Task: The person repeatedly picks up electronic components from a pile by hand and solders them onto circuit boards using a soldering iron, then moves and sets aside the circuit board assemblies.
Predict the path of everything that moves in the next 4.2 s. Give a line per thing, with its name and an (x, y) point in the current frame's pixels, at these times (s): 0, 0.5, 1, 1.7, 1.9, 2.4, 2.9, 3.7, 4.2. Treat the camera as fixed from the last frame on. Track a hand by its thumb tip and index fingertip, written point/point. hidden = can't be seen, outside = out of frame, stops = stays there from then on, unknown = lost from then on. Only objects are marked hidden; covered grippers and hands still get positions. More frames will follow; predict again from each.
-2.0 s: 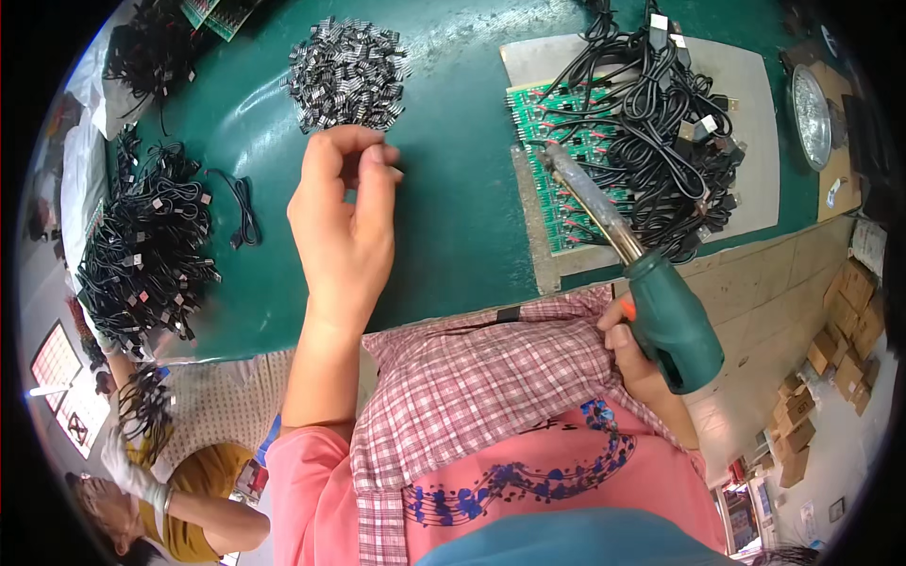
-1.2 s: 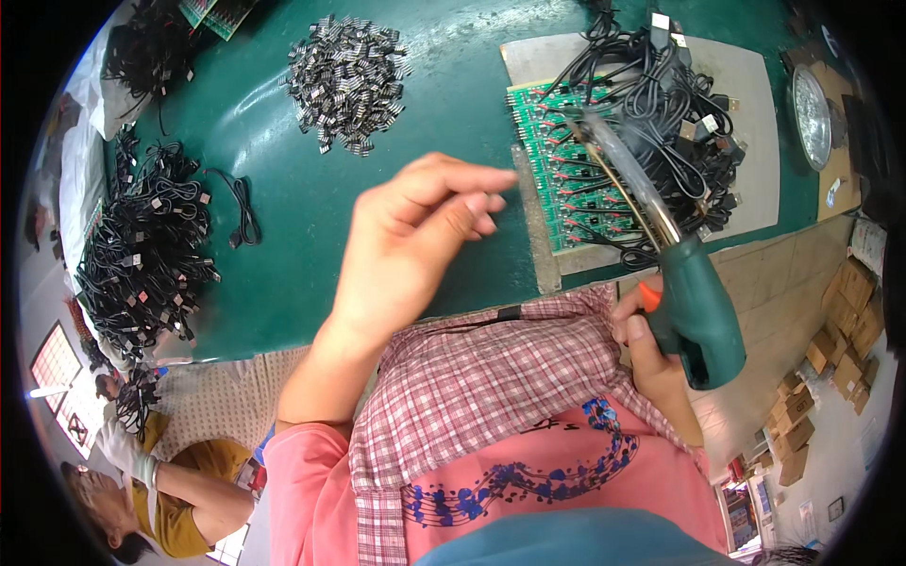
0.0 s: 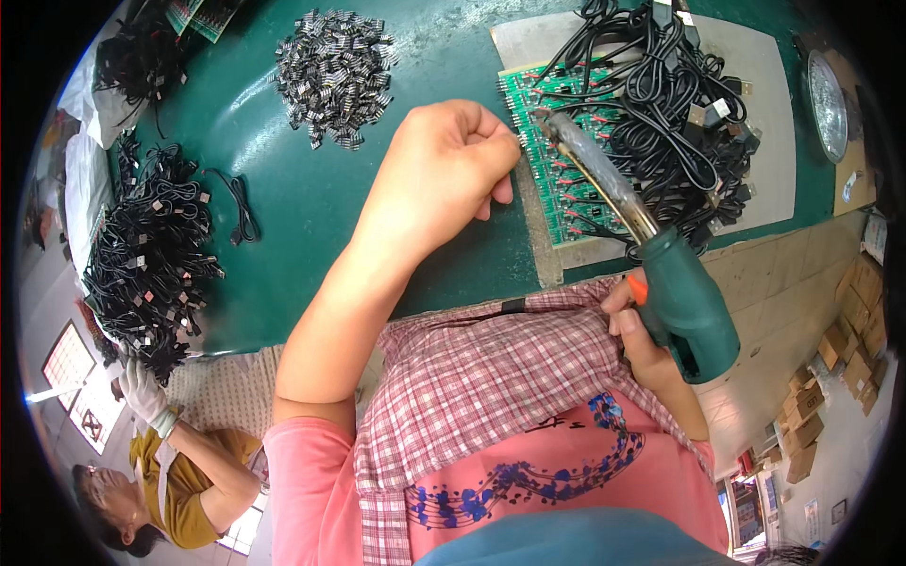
green soldering gun: (664, 250) (655, 268) (662, 275) (649, 276) (647, 274) (644, 271) (644, 273) (658, 266) (634, 169)
small black pin connector: hidden hidden hidden hidden hidden hidden (354, 134) (401, 155) (577, 266)
left hand: (516, 140)/(509, 154) (519, 136)/(507, 156) (518, 136)/(506, 156) (510, 143)/(505, 162) (512, 143)/(507, 162) (510, 144)/(506, 159) (345, 142)/(346, 123) (388, 163)/(397, 156) (563, 264)/(573, 260)
right hand: (615, 313)/(612, 300) (615, 317)/(623, 300) (615, 319)/(619, 308) (618, 310)/(625, 299) (618, 313)/(621, 306) (616, 309)/(622, 302) (615, 310)/(620, 301) (609, 313)/(616, 299) (586, 268)/(593, 238)

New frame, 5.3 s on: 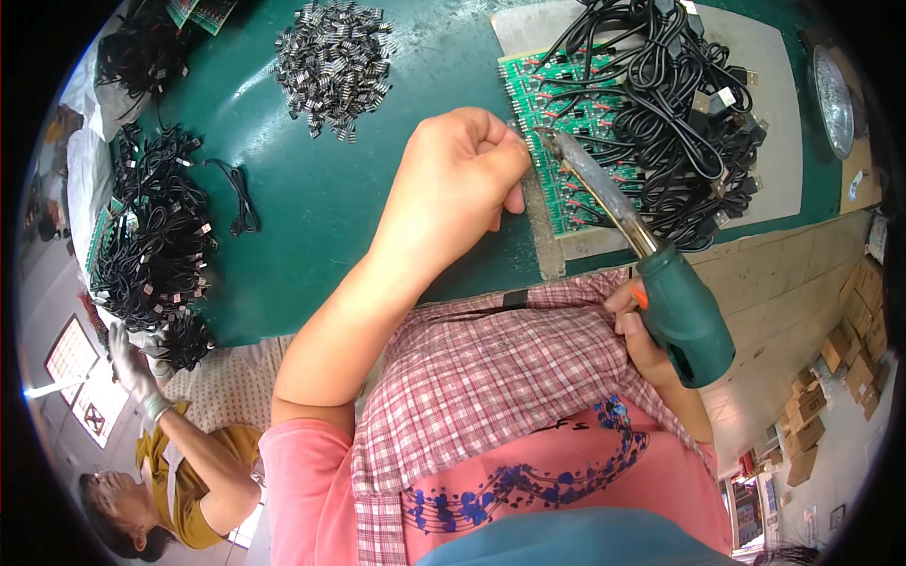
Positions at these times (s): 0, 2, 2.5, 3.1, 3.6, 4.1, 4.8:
green soldering gun: (662, 266) (648, 283) (664, 280) (643, 277) (881, 275) (693, 275) (665, 279)
left hand: (520, 149)/(518, 165) (522, 144)/(518, 159) (527, 141)/(518, 158) (514, 146)/(511, 159) (524, 145)/(522, 160) (514, 107)/(505, 127) (434, 100)/(432, 107)
right hand: (618, 314)/(619, 295) (619, 313)/(626, 302) (614, 318)/(623, 307) (617, 311)/(627, 295) (838, 244)/(849, 240) (637, 328)/(636, 313) (620, 331)/(634, 315)

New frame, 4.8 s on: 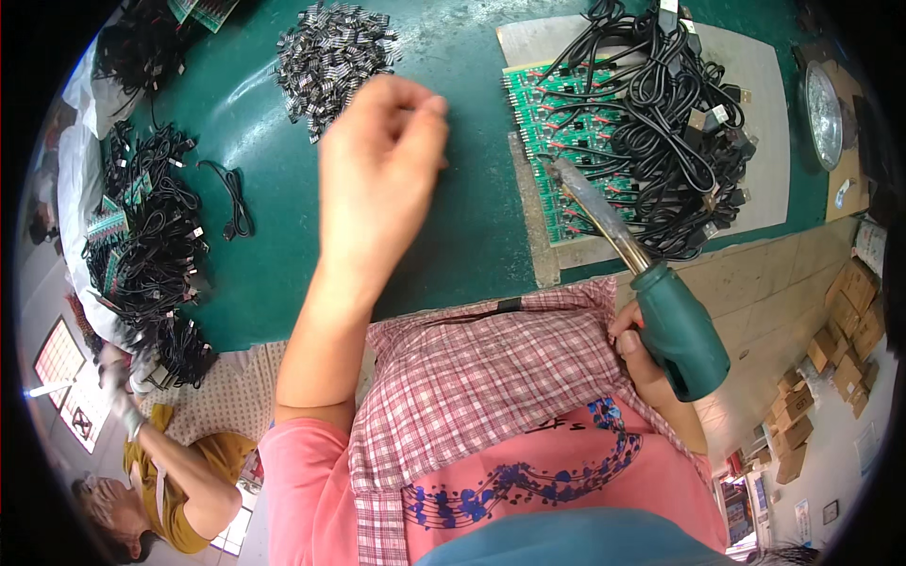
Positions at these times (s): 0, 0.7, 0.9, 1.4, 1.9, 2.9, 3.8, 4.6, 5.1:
green soldering gun: (654, 282) (664, 275) (670, 270) (672, 258) (617, 181) (651, 289) (642, 288) stops
small black pin connector: hidden hidden (356, 121) (354, 110) (581, 279) (533, 169) stops
left hand: (437, 106)/(434, 113) (345, 123)/(340, 117) (359, 129)/(353, 123) (355, 113)/(351, 108) (558, 279)/(556, 273) (526, 167)/(518, 179) stops
right hand: (611, 332)/(624, 317) (617, 332)/(617, 326) (624, 323)/(622, 318) (622, 315)/(621, 297) (572, 283)/(578, 256) (606, 338)/(611, 330) (606, 329)/(615, 328) stops

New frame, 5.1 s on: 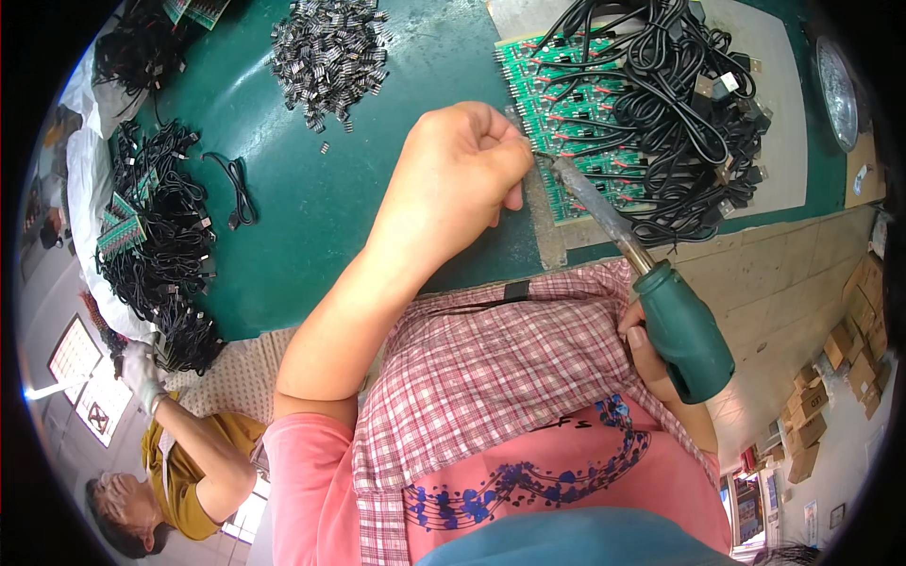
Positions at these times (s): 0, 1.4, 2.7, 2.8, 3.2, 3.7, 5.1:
green soldering gun: (658, 282) (684, 275) (648, 185) (631, 189) (664, 272) stops
small black pin connector: hidden (294, 137) (596, 280) (592, 281) (523, 173) (523, 175) (534, 165)
left hand: (529, 144)/(522, 157) (291, 145)/(289, 138) (581, 287)/(581, 280) (571, 286)/(571, 281) (516, 174)/(513, 184) (521, 174)/(514, 185) (528, 156)/(523, 177)
right hand: (626, 322)/(634, 323) (628, 330)/(628, 328) (608, 278)/(615, 253) (604, 279)/(606, 251) (618, 323)/(627, 304) (621, 320)/(630, 313) (626, 316)/(626, 310)

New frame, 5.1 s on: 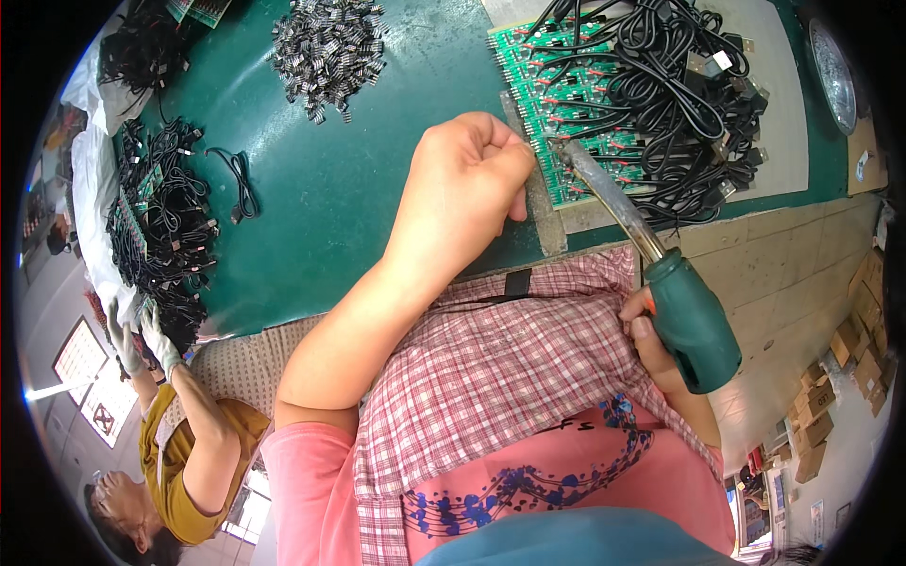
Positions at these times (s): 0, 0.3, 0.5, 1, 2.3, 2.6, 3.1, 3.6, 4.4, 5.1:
green soldering gun: (668, 270) (659, 270) (657, 273) (655, 279) (701, 246) (688, 243) (688, 182) (630, 143) (669, 276) (667, 275)
small black pin connector: hidden hidden hidden hidden hidden (316, 111) (515, 195) (591, 243) (538, 161) (532, 158)
right hand: (633, 310)/(633, 304) (630, 312)/(632, 307) (629, 314)/(635, 310) (626, 315)/(636, 310) (642, 299)/(647, 262) (632, 294)/(632, 281) (612, 282)/(619, 232) (596, 256)/(611, 217) (625, 324)/(634, 301) (623, 320)/(626, 313)

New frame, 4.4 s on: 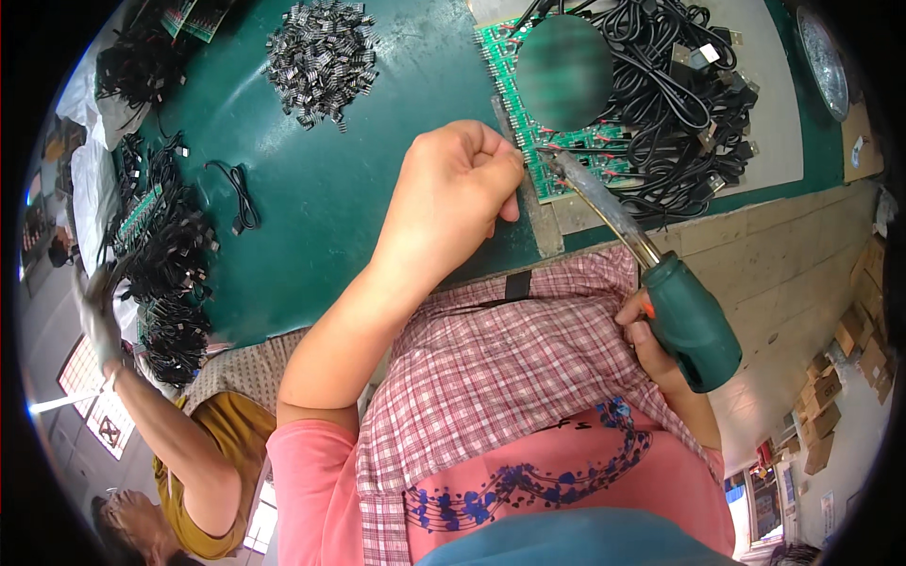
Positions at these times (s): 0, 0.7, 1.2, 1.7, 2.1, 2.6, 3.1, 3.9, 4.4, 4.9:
green soldering gun: (665, 273) (663, 273) (656, 280) (650, 285) (680, 285) (871, 214) (671, 285) stops
small black pin connector: hidden hidden hidden hidden hidden hidden (331, 120) (311, 127) (365, 149) (375, 156)
right hand: (622, 323)/(631, 300) (620, 319)/(624, 313) (622, 317)/(627, 313) (621, 320)/(629, 321) (632, 318)/(640, 319) (824, 222)/(839, 203) (631, 329)/(632, 317) (626, 325)/(628, 311) (627, 321)/(639, 311) (630, 323)/(638, 317)

